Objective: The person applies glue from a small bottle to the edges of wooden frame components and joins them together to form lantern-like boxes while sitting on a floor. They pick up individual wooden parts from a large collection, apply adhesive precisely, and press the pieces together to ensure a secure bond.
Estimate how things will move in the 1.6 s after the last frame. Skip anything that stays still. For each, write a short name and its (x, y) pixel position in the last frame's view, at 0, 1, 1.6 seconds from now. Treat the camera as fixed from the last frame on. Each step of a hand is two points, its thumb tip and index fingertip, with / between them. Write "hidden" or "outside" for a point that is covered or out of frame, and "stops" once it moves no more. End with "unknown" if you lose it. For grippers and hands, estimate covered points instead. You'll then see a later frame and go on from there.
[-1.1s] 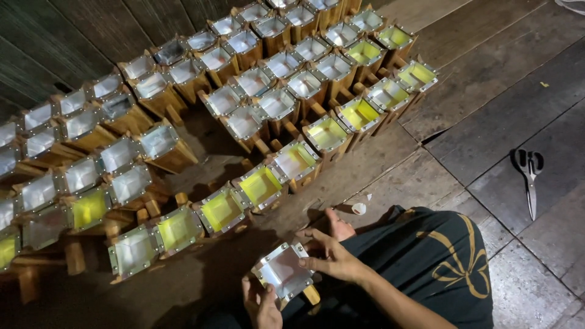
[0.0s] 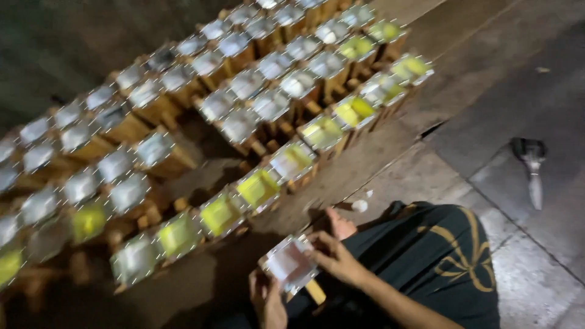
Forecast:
wooden box with translucent top and handle: (290, 264) (280, 289) (303, 282)
left hand: (276, 278)/(267, 272) (262, 275)/(251, 252) (221, 276)/(229, 261)
right hand: (306, 254)/(305, 247) (299, 266)/(276, 252) (315, 268)/(301, 259)

